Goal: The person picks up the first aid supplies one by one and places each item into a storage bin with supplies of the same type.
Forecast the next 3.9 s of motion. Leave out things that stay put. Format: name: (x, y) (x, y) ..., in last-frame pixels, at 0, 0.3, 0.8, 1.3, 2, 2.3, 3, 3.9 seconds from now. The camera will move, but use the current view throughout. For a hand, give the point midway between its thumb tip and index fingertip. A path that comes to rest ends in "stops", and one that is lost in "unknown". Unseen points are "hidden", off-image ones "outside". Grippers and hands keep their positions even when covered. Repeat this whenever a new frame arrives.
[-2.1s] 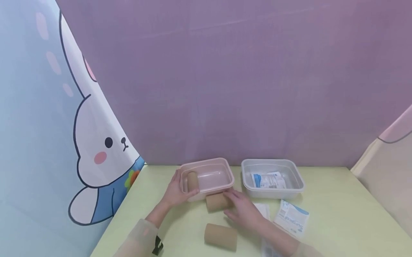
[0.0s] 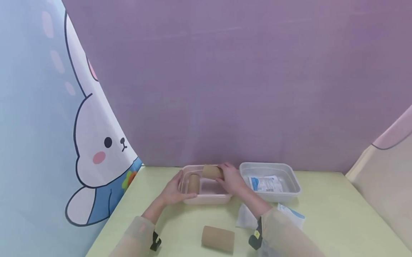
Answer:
brown bandage roll: (214, 172) (212, 178) stops
brown bandage roll: (218, 239) (218, 239) (218, 239) (218, 239) (218, 239) (218, 239) (216, 238) (233, 193)
right hand: (215, 173) (214, 177) (214, 181) (209, 172) (223, 205) (218, 224) (211, 239) (229, 192)

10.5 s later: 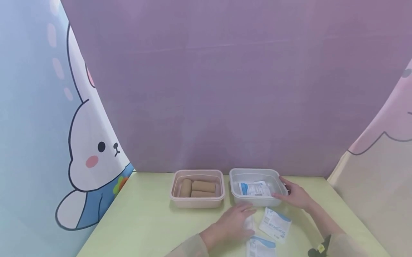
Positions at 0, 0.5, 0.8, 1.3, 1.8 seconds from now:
white gauze packet: (247, 222) (246, 223) (247, 223) (246, 223) (246, 205)
left hand: (255, 221) (250, 223) (250, 224) (250, 224) (249, 204)

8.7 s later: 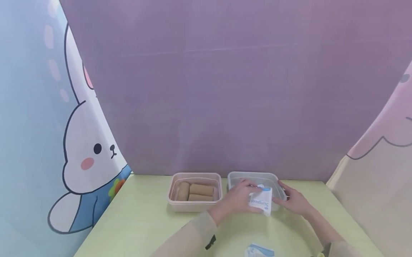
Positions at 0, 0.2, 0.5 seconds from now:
blue and white dressing packet: (261, 199) (252, 192) (247, 186)
left hand: (262, 201) (254, 193) (250, 187)

